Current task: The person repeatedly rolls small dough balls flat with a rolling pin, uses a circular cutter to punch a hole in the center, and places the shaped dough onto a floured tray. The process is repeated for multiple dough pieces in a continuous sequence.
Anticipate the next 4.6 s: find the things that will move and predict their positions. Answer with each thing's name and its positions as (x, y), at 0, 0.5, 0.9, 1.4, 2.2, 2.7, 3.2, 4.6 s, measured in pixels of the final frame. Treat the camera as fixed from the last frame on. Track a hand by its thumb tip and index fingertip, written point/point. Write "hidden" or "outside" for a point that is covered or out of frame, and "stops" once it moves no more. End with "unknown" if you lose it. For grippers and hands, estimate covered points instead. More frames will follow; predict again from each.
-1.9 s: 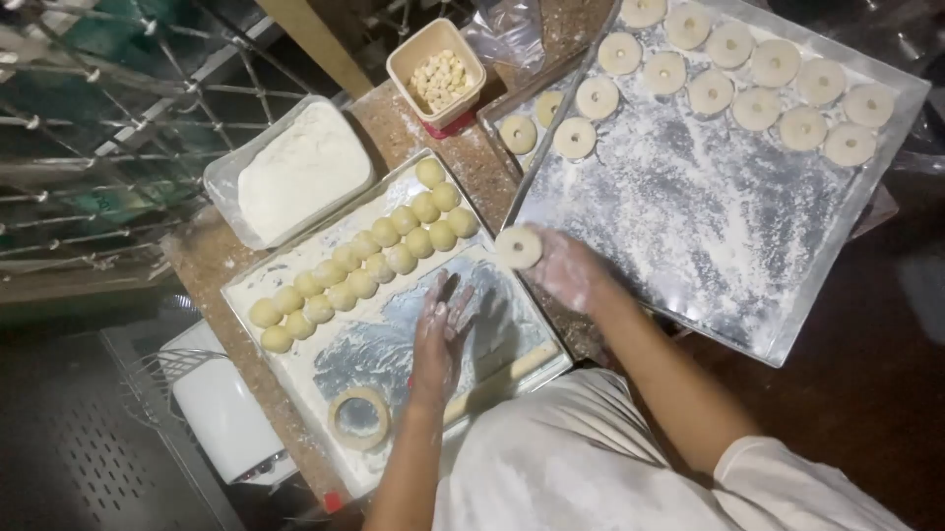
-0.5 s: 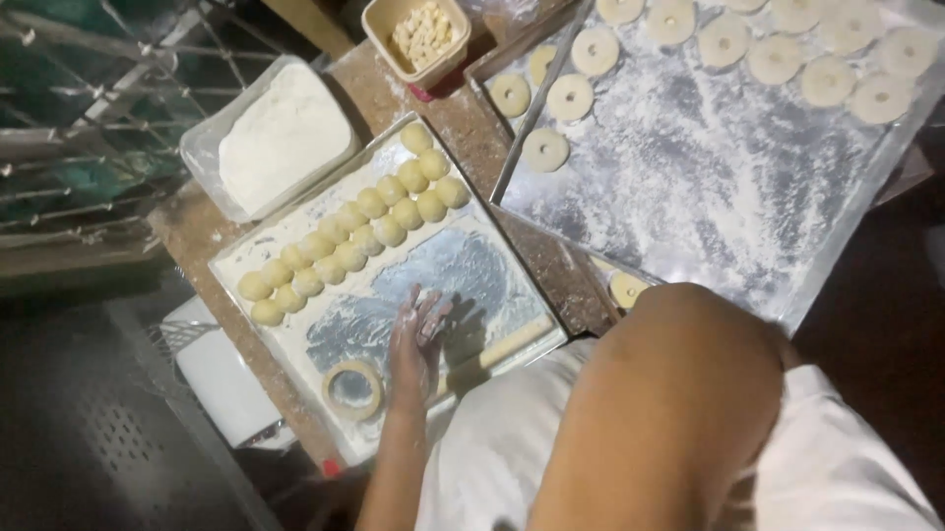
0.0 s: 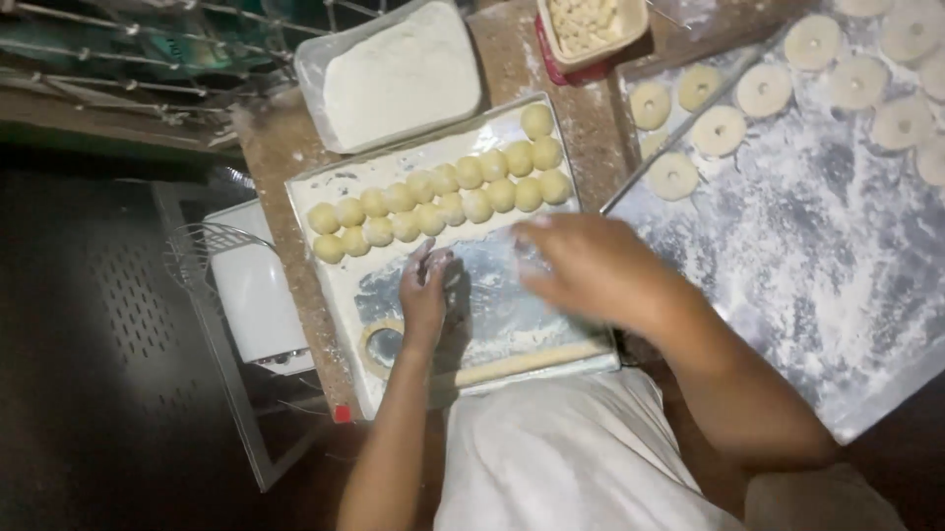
dough piece: (323, 218) (322, 216) (300, 221) (373, 78) (357, 128) (432, 279) stops
dough piece: (537, 121) (533, 123) (504, 104) (411, 55) (391, 73) (439, 166) (478, 243) (535, 262)
dough piece: (350, 212) (350, 212) (350, 212) (350, 212) (350, 212) (350, 212) (291, 192) hidden
left hand: (448, 254)/(434, 235) (331, 233)/(328, 203) (311, 227)/(295, 211) (380, 82)/(381, 68) (358, 119)/(353, 104) (368, 244)/(355, 236) (306, 187)/(292, 180) (501, 297)/(510, 272)
right hand: (522, 283)/(509, 242) (530, 146)/(542, 111) (492, 131)/(510, 89) (408, 64)/(414, 45) (391, 109)/(391, 71) (466, 281)/(462, 245) (456, 202)/(459, 166) (530, 286)/(526, 258)

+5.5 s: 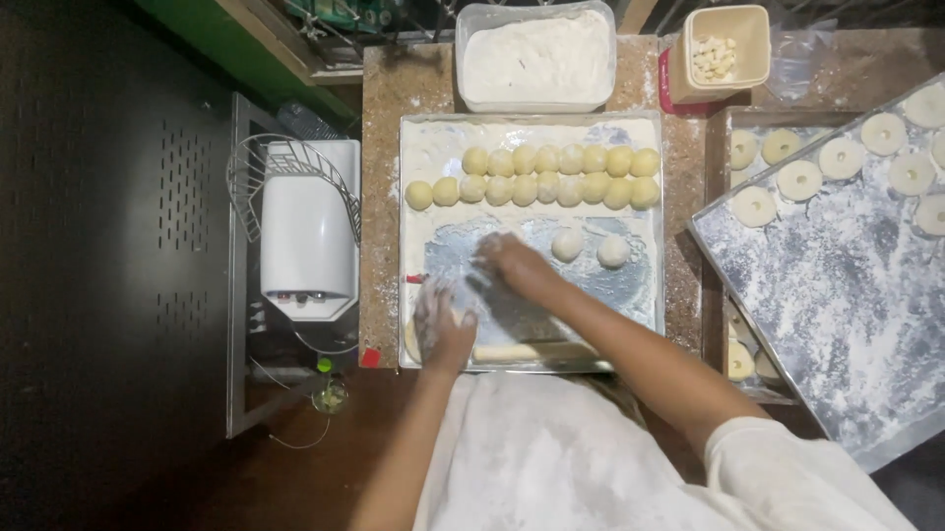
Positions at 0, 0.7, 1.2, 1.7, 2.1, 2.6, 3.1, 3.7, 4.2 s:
dough piece: (613, 251) (613, 251) (597, 266) (592, 263) stops
dough piece: (567, 246) (530, 262) (541, 266) stops
wooden rolling pin: (532, 351) (532, 351) (532, 351) (532, 351) (532, 351) (558, 354) (552, 286) (552, 259) (551, 280)
left hand: (474, 306)/(453, 277) (490, 270)/(500, 247) (537, 276)/(550, 247) (548, 273)/(562, 247) (528, 278)/(533, 238) (492, 274)/(507, 243) (513, 273)/(498, 279) (522, 229)/(511, 203) (527, 271)/(504, 221)
right hand: (500, 263)/(483, 261) (530, 280)/(529, 252) (601, 281)/(597, 253) (596, 282)/(592, 253) (597, 286)/(598, 244) (616, 368)/(608, 337) (599, 287)/(610, 272) (587, 247)/(601, 222) (580, 267)/(608, 228)

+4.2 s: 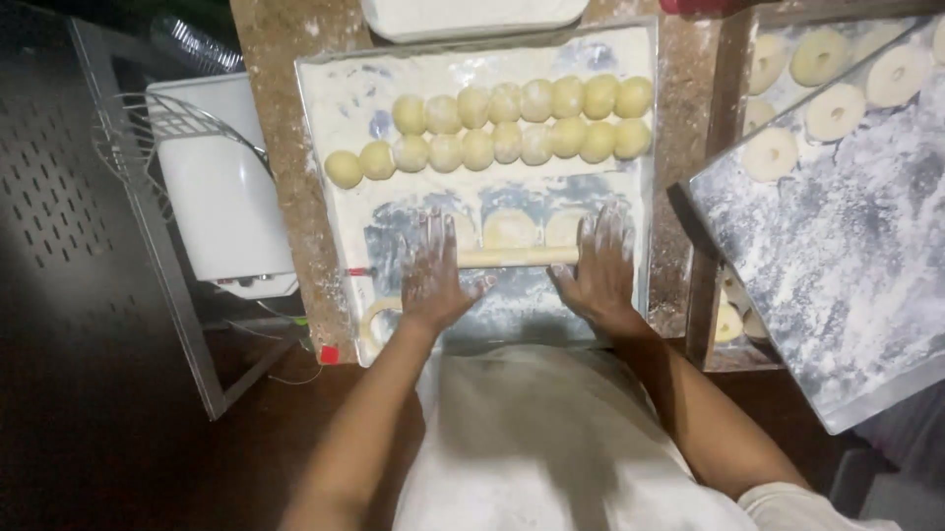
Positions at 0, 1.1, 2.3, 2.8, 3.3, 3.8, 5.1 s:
dough piece: (455, 232) (455, 232) (444, 247) (443, 248) (445, 245) stops
wooden rolling pin: (517, 257) (522, 235) (530, 347) (530, 347) (523, 347) (511, 259) (534, 314)
beige circular cutter: (388, 324) (388, 324) (388, 324) (388, 324) (388, 324) (388, 324) (449, 229)
left hand: (485, 263)/(451, 200) (508, 259)/(460, 190) (432, 254)/(422, 233) (430, 253)/(415, 231) (461, 365)/(462, 341) (478, 304)/(451, 248) (476, 268)/(439, 214)
right hand: (548, 251)/(582, 198) (558, 234)/(598, 188) (540, 246)/(539, 214) (579, 237)/(583, 221) (582, 363)/(578, 334) (542, 293)/(568, 242) (575, 323)/(587, 301)

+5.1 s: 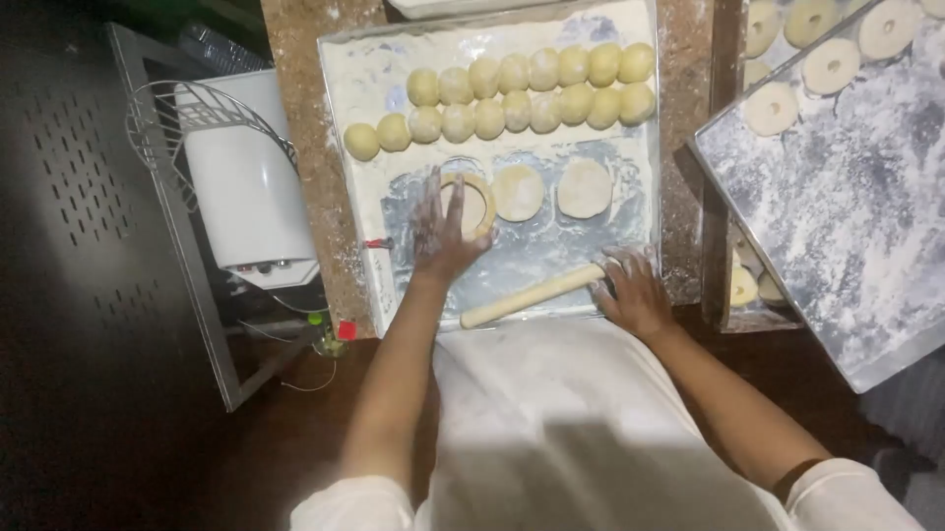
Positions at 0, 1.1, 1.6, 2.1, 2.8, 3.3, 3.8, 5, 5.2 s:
dough piece: (464, 207) (425, 203) (428, 242) (408, 217) stops
dough piece: (517, 192) (517, 192) (517, 192) (517, 192) (486, 196) (481, 187) (514, 249) (511, 185) (511, 185)
wooden rolling pin: (548, 289) (553, 264) (552, 327) (547, 306) (546, 304) (549, 278) (541, 347) (568, 285) (562, 279)
beige circular cutter: (462, 207) (430, 204) (430, 250) (422, 239) (494, 187) (496, 180) (517, 241) (611, 188) (606, 183)
left hand: (489, 239)/(453, 184) (466, 243)/(417, 221) (477, 241)/(402, 218) (468, 211)/(390, 194) (523, 215)/(477, 166) (527, 236)/(486, 201) (533, 220)/(489, 189) (615, 237)/(611, 176) (604, 241)/(603, 183)
right hand: (589, 292)/(600, 269) (595, 304)/(606, 283) (600, 293)/(611, 272) (593, 296)/(604, 275) (598, 294)/(609, 278) (589, 305)/(600, 283) (593, 312)/(604, 287) (594, 292)/(608, 272) (586, 302)/(601, 277)

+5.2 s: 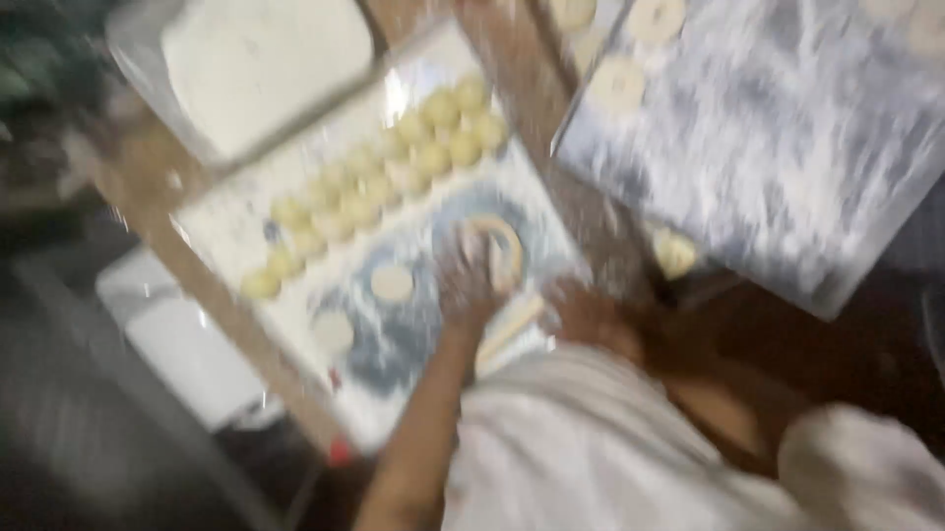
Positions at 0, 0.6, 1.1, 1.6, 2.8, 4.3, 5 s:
dough piece: (487, 254) (503, 269) (510, 247) (479, 236) (492, 252) stops
wooden rolling pin: (511, 327) (515, 345) (522, 347) (517, 327) (508, 366) (502, 376) (499, 382)
beige circular cutter: (489, 254) (501, 267) (504, 250) (486, 241) (417, 299) (393, 415) (393, 415)
left hand: (521, 293)/(492, 248) (535, 292)/(500, 243) (529, 292)/(483, 254) (528, 288)/(492, 252) (458, 315)/(366, 295) (341, 408)/(336, 408) (348, 378)/(343, 365)

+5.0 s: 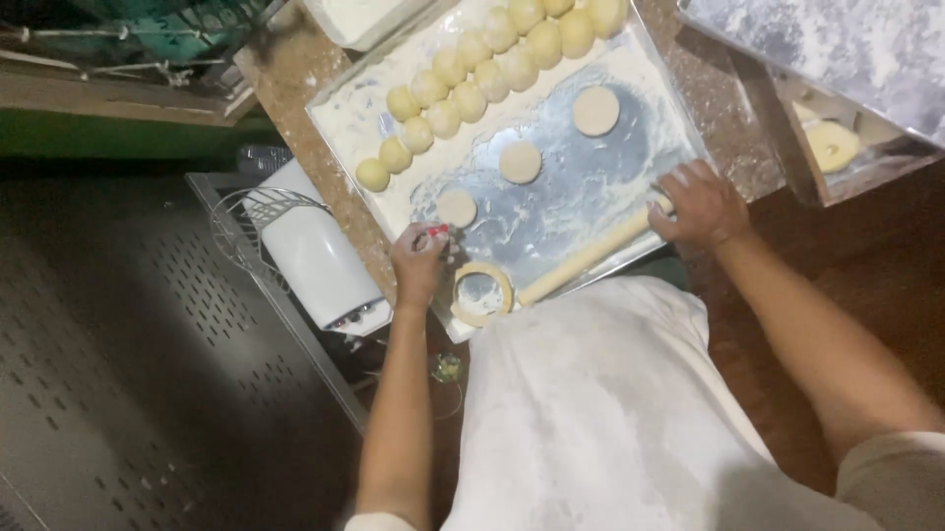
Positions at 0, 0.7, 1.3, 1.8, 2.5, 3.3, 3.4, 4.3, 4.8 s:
dough piece: (595, 111) (595, 111) (595, 111) (595, 111) (595, 111) (595, 111) (595, 111) (593, 98) (623, 145)
wooden rolling pin: (598, 249) (596, 246) (597, 247) (589, 253) (587, 258) (573, 261) (571, 262) (585, 241) (585, 241)
small red hole punch: (437, 232) (451, 203) (456, 196) (485, 176) (519, 155) (593, 102) (595, 99) (564, 242) (564, 242)
left hand: (444, 226)/(440, 216) (439, 204)/(448, 198) (449, 197)/(459, 194) (477, 170)/(484, 166) (525, 147)/(530, 147) (611, 90)/(612, 91) (612, 89)/(614, 90) (546, 179)/(547, 177) (550, 166)/(532, 156)
right hand: (652, 194)/(666, 176) (654, 190)/(671, 178) (658, 191)/(669, 176) (657, 189)/(670, 178) (660, 190)/(668, 177) (662, 193)/(668, 179) (662, 193)/(668, 178) (604, 110)/(620, 72) (656, 144)/(637, 124)

